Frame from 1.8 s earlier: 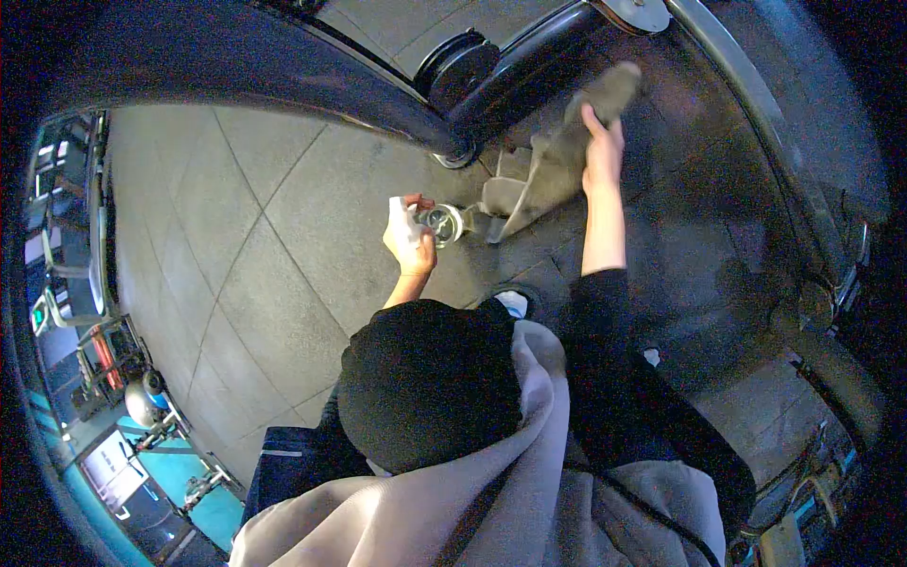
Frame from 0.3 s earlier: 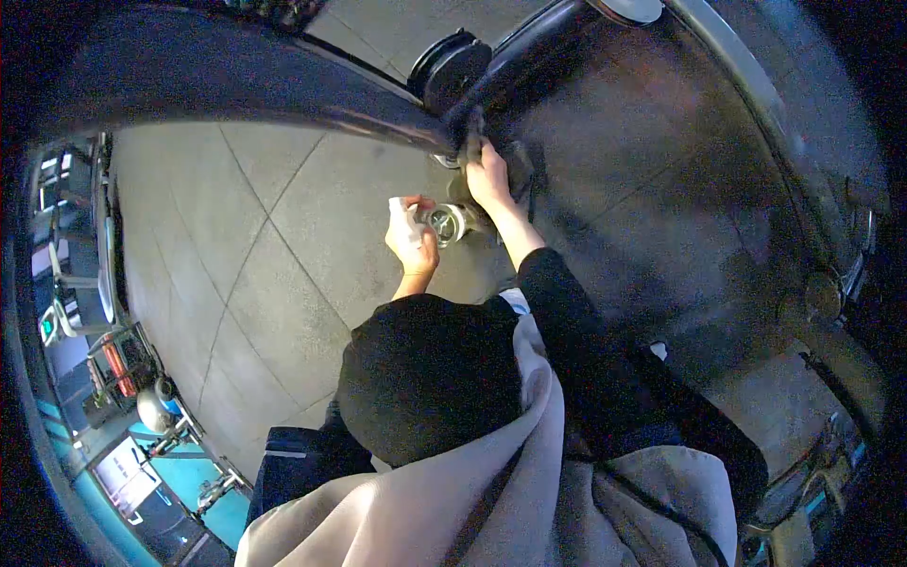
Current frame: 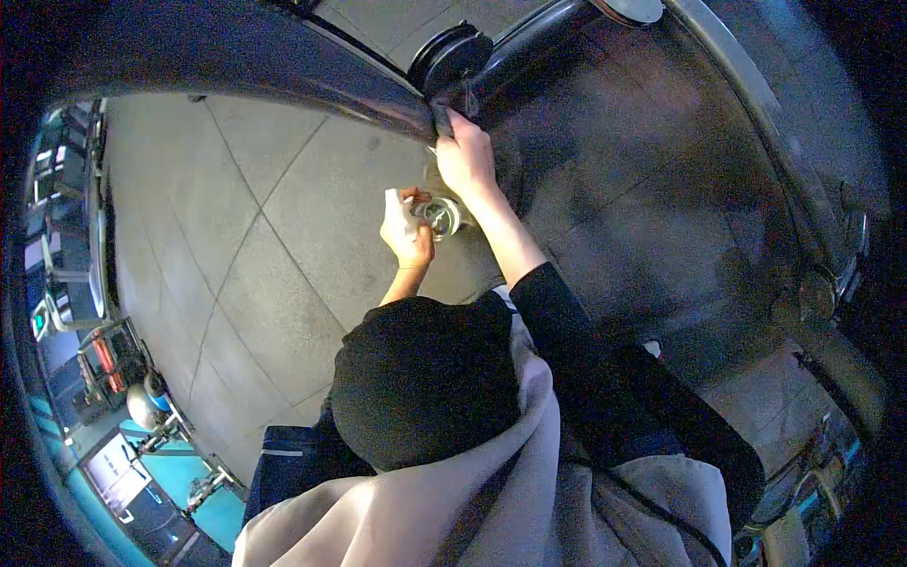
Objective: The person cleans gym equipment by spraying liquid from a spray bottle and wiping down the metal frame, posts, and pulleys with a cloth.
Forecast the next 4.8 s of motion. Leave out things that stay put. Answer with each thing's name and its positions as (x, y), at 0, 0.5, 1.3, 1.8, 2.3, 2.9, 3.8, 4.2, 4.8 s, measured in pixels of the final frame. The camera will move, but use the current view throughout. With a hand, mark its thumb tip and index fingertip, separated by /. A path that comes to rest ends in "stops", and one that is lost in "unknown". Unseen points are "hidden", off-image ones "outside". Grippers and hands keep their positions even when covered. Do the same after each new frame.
clear spray bottle with white nozzle: (425, 215) (410, 216) (409, 217) (421, 216) (427, 217) (428, 216) (542, 137) (565, 91) (572, 68)
olive-gray cleaning cloth: (456, 130) (381, 71) (408, 95) (438, 138) (512, 131) (509, 156) (713, 231) (654, 166) (632, 145)
left hand: (417, 222)/(413, 193) (417, 219)/(412, 197) (421, 220)/(412, 197) (419, 219)/(418, 195) (420, 224)/(416, 195) (423, 222)/(416, 191) (562, 120)/(578, 98) (600, 40)/(584, 43) (593, 21)/(581, 30)
right hand: (444, 134)/(440, 117) (385, 94)/(391, 46) (400, 128)/(411, 86) (446, 157)/(452, 129) (556, 58)/(560, 54) (458, 154)/(464, 131) (730, 205)/(711, 211) (671, 156)/(655, 156) (652, 114)/(638, 119)

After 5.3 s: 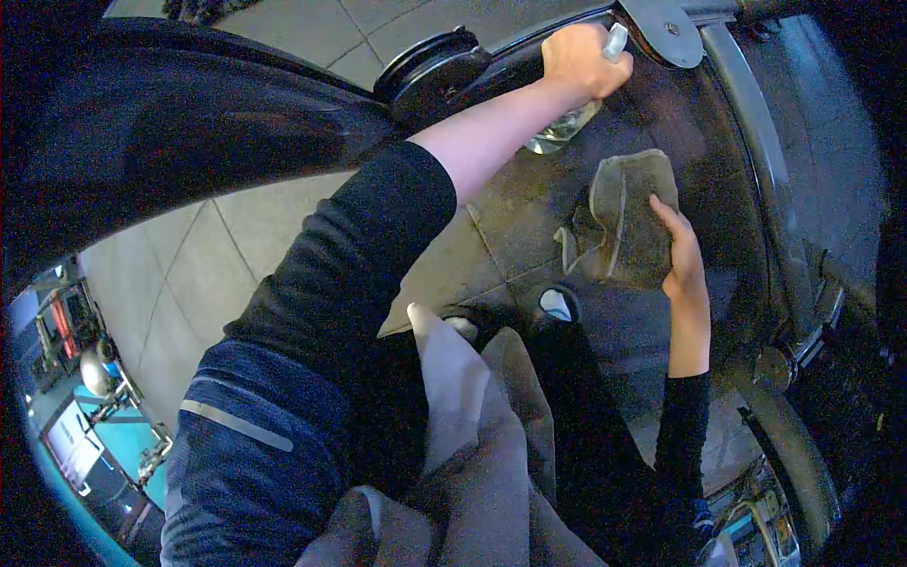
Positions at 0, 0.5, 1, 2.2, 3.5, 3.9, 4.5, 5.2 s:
clear spray bottle with white nozzle: (578, 102) (577, 101) (587, 105) (589, 121) (579, 123) stops
olive-gray cleaning cloth: (625, 218) (618, 200) (634, 178) (612, 161) (642, 164) (655, 157) (623, 166) (640, 140)
left hand: (623, 59)/(603, 58) (617, 51)/(597, 51) (622, 67)/(600, 65) (597, 119)/(598, 99) (583, 118)/(587, 101) stops
right hand: (658, 197)/(642, 192) (646, 171)/(632, 166) (651, 154)/(640, 147) (615, 64)/(633, 44) (667, 162)/(660, 145) (692, 170)/(678, 152) (649, 138)/(634, 134) (672, 116)/(663, 106)

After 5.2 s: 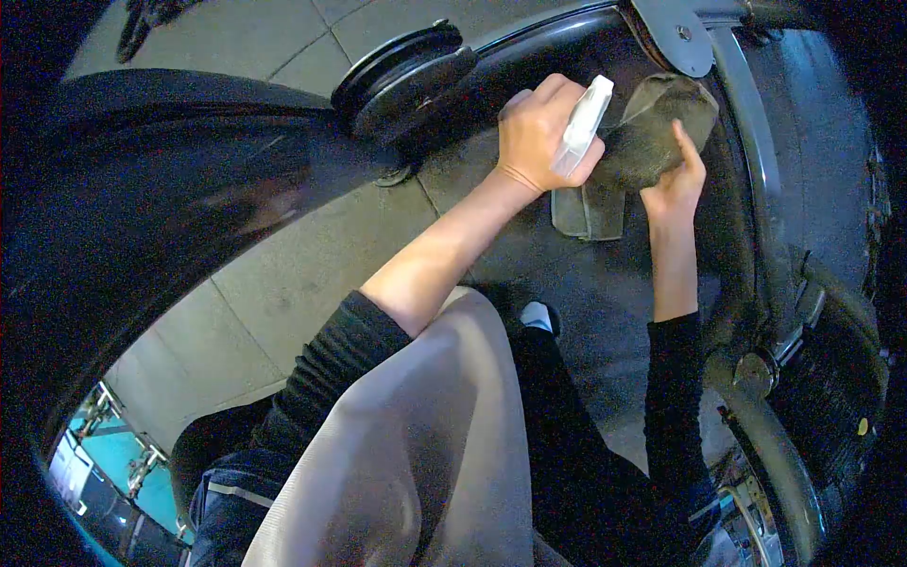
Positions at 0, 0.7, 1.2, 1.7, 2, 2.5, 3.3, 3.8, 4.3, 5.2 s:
clear spray bottle with white nozzle: (578, 133) (571, 127) (572, 125) (569, 127) (554, 117) (550, 123) (575, 137) stops
olive-gray cleaning cloth: (638, 147) (627, 133) (638, 138) (644, 144) (595, 122) (597, 120) (608, 136) (603, 159) (624, 128) (625, 146)
left hand: (586, 131)/(589, 110) (579, 126)/(583, 102) (581, 123)/(586, 99) (578, 126)/(583, 102) (561, 114)/(566, 92) (561, 120)/(565, 96) (585, 133)/(591, 117) (583, 144)/(586, 117) (582, 133)/(586, 115) (586, 145)/(588, 115)
right hand: (675, 125)/(664, 113) (664, 81)/(656, 77) (682, 125)/(649, 96) (663, 120)/(692, 103) (591, 71)/(590, 28) (610, 66)/(622, 18) (602, 108)/(615, 50) (594, 53)/(622, 11) (623, 126)/(658, 88) (622, 146)/(660, 114)

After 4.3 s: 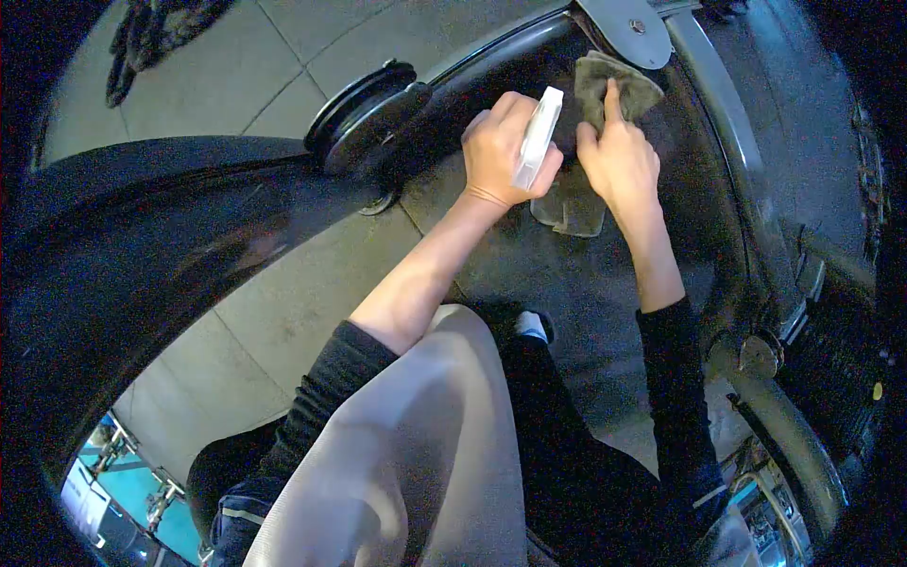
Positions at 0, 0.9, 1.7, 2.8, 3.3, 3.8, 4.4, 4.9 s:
clear spray bottle with white nozzle: (534, 145) (536, 147) (532, 145) (531, 138) (577, 113) (582, 118) (611, 117) (587, 92)
olive-gray cleaning cloth: (587, 128) (593, 145) (627, 163) (648, 153) (670, 197) (676, 184) (676, 194) (676, 196)
left hand: (541, 139)/(542, 121) (549, 150)/(545, 121) (540, 140)/(544, 119) (544, 138)/(549, 118) (625, 66)/(605, 66) (644, 62)/(616, 62) (665, 62)/(632, 55) (638, 34)/(603, 32)
right hand: (585, 126)/(617, 81) (589, 146)/(624, 107) (654, 137)/(678, 101) (678, 149)/(691, 108) (735, 199)/(717, 171) (738, 177)/(721, 143) (732, 183)/(716, 140) (736, 185)/(720, 144)

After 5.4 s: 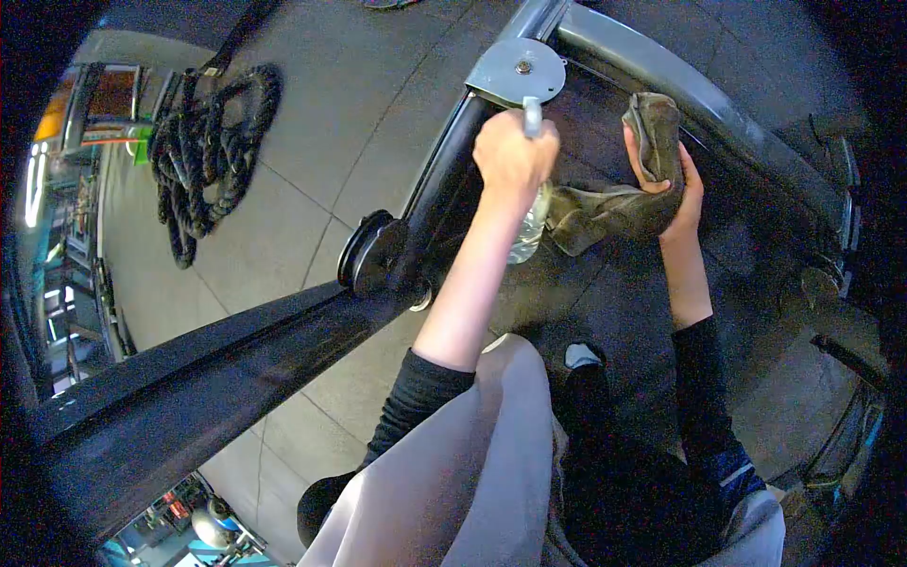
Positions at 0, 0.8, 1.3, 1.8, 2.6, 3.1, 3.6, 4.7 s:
clear spray bottle with white nozzle: (531, 191) (490, 223) (471, 240) stops
olive-gray cleaning cloth: (633, 193) (575, 137) (566, 155) (520, 128) (518, 108) (550, 129) (579, 125) (529, 144)
left hand: (542, 123)/(530, 136) (504, 219)/(494, 203) (482, 231)/(473, 215) (481, 229)/(473, 213) (488, 224)/(479, 211) (481, 227)/(472, 213) stops
right hand: (680, 146)/(644, 120) (530, 57)/(520, 33) (552, 106)/(549, 71) (470, 94)/(473, 60) (501, 116)/(494, 80) (548, 107)/(536, 73) (556, 37)/(558, 26) (476, 75)/(479, 59)

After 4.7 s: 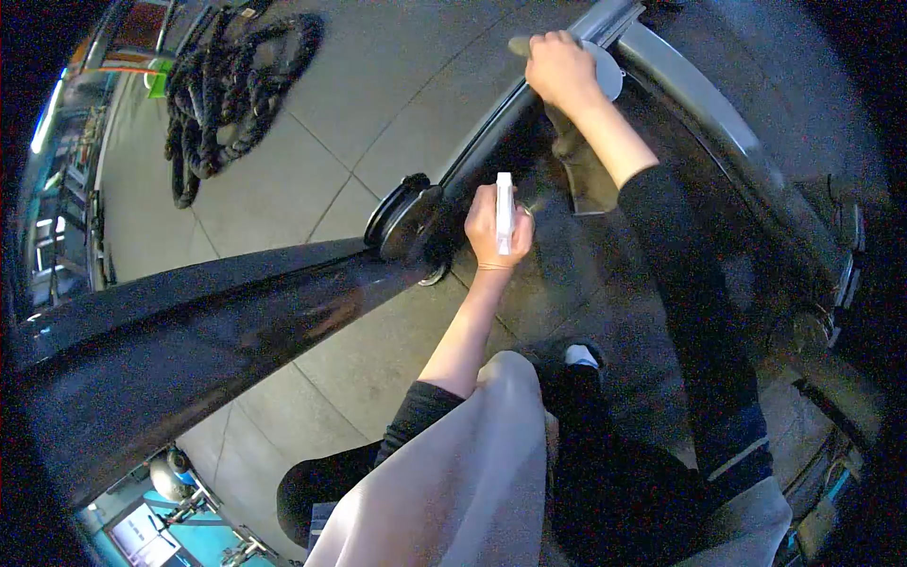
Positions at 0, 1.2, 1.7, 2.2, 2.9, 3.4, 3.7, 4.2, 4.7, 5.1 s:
clear spray bottle with white nozzle: (506, 215) (505, 216) (506, 217) (506, 218) (512, 178) (527, 188) (511, 192) (507, 197) (508, 249) (508, 244)
olive-gray cleaning cloth: (572, 139) (598, 143) (561, 106) (552, 140) (558, 140) (559, 140) (557, 141) (545, 141) (549, 182) (539, 153)
left hand: (517, 208)/(511, 193) (518, 206)/(510, 192) (519, 208)/(510, 193) (516, 211)/(511, 191) (517, 155)/(505, 159) (535, 149)/(517, 158) (512, 158)/(499, 161) (512, 176)/(499, 172) (519, 240)/(501, 224) (519, 236)/(502, 221)
right hand: (536, 61)/(540, 48) (600, 98)/(606, 67) (548, 117)/(551, 79) (512, 103)/(496, 91) (517, 89)/(511, 68) (518, 84)/(516, 66) (516, 88)/(513, 65) (509, 116)/(496, 85) (460, 190)/(438, 177) (510, 118)/(491, 107)

